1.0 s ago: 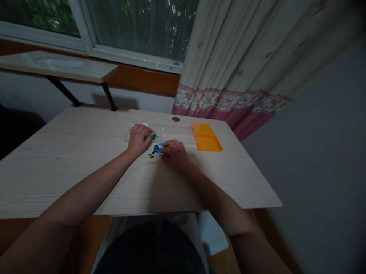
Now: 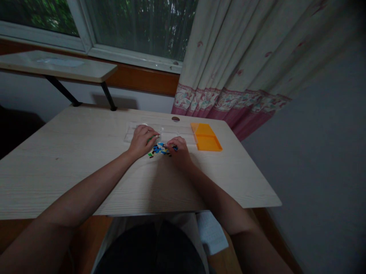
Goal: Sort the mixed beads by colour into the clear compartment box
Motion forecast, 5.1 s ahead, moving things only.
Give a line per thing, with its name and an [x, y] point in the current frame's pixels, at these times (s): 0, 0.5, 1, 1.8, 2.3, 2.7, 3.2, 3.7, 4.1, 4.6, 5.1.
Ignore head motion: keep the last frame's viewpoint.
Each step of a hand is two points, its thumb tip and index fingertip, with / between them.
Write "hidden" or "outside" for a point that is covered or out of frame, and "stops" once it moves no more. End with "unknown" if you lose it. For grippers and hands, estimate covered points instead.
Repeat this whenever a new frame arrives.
left hand: [157, 138]/[159, 136] [164, 150]/[162, 146] [160, 141]/[159, 141] [152, 134]/[151, 133] [153, 134]/[152, 133] [153, 134]/[151, 133] [150, 133]/[151, 132] [162, 147]/[166, 144] [162, 147]/[167, 144] [161, 145]/[163, 142] [151, 133]/[152, 133]
right hand: [167, 144]/[167, 146] [165, 144]/[164, 148] [165, 145]/[160, 144] [160, 155]/[157, 153] [161, 155]/[157, 153] [161, 154]/[159, 153] [166, 145]/[166, 146] [167, 146]/[166, 145] [167, 145]/[166, 145] [167, 145]/[164, 143] [153, 163]/[147, 156]

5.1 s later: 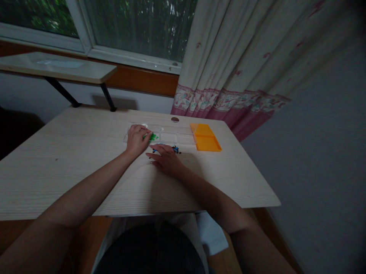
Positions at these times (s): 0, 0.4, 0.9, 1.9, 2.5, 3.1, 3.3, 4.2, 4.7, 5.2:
left hand: [151, 133]/[151, 133] [151, 133]/[151, 134] [150, 134]/[151, 132] [162, 147]/[164, 145] [153, 135]/[153, 134] [150, 133]/[151, 134] [153, 136]/[155, 135] [149, 132]/[149, 135] [148, 132]/[148, 132] [147, 131]/[147, 132]
right hand: [152, 164]/[147, 157] [156, 159]/[153, 153] [159, 153]/[158, 153] [166, 144]/[165, 147] [156, 158]/[154, 155] [158, 153]/[157, 153] [163, 148]/[161, 149] [179, 138]/[175, 137] [185, 134]/[182, 133] [183, 135]/[180, 134]

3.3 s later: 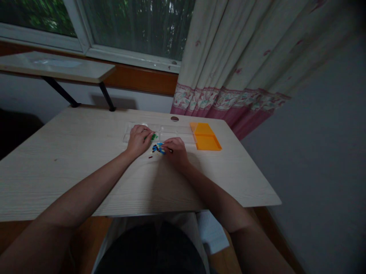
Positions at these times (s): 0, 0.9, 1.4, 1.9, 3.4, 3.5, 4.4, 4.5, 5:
left hand: [153, 135]/[154, 135] [148, 131]/[149, 134] [147, 132]/[147, 131] [146, 131]/[147, 131] [159, 150]/[161, 147] [159, 150]/[161, 148] [161, 151]/[160, 150] [161, 150]/[160, 149] [162, 146]/[161, 147]
right hand: [162, 147]/[161, 148] [178, 137]/[174, 136] [185, 133]/[182, 132] [183, 134]/[180, 133] [169, 150]/[167, 149] [169, 149]/[166, 149] [166, 151]/[163, 149] stops

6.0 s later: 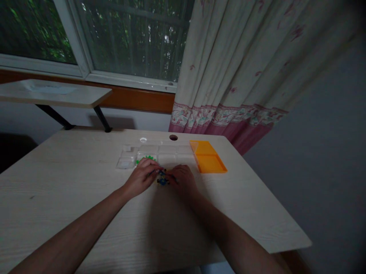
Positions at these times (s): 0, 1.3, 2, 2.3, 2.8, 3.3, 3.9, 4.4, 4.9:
small blue bead: hidden hidden hidden hidden hidden hidden [178, 160] [174, 161] [172, 165]
left hand: [157, 171]/[163, 170] [157, 179]/[150, 174] [155, 178]/[153, 175] [157, 176]/[154, 176] [158, 173]/[157, 173] [157, 169]/[156, 169] [155, 173]/[154, 171] stops
right hand: [167, 174]/[166, 173] [181, 160]/[179, 158] [180, 161]/[178, 160] [179, 162]/[177, 162] [163, 177]/[162, 174] [165, 173]/[164, 172] [180, 159]/[180, 161] [178, 161]/[176, 160] [179, 161]/[176, 161]

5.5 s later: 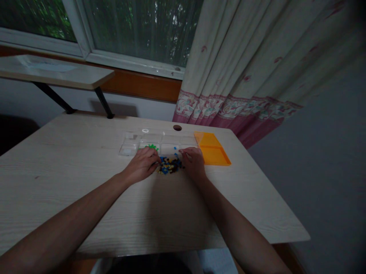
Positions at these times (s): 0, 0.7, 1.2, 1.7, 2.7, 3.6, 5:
small blue bead: hidden hidden hidden hidden hidden [185, 146] [176, 151]
left hand: [158, 164]/[160, 163] [159, 166]/[161, 165] [162, 174]/[165, 172] [162, 171]/[162, 171] [163, 168]/[167, 165] [159, 159]/[162, 156] [161, 171]/[163, 168]
right hand: [182, 151]/[179, 152] [182, 151]/[179, 151] [182, 151]/[179, 152] [182, 151]/[179, 152] [164, 172]/[164, 171] [187, 149]/[187, 149] [182, 154]/[179, 151]

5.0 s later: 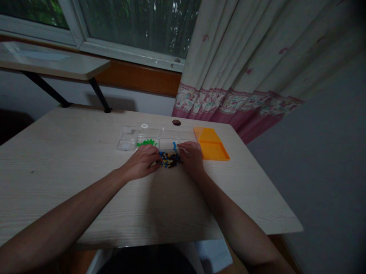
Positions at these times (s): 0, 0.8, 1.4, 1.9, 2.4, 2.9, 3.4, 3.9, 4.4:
left hand: [160, 165]/[161, 163] [162, 167]/[162, 166] [160, 158]/[158, 159] [161, 161]/[162, 159] [159, 162]/[165, 160] [157, 155]/[161, 152] [157, 153]/[160, 150] [158, 159]/[159, 157] [156, 158]/[158, 156]
right hand: [180, 148]/[178, 146] [180, 148]/[177, 146] [172, 156]/[169, 153] [164, 165]/[162, 163] [165, 164]/[164, 163] [180, 150]/[178, 151] [184, 143]/[182, 142] [183, 144]/[181, 144] [183, 145]/[180, 145]

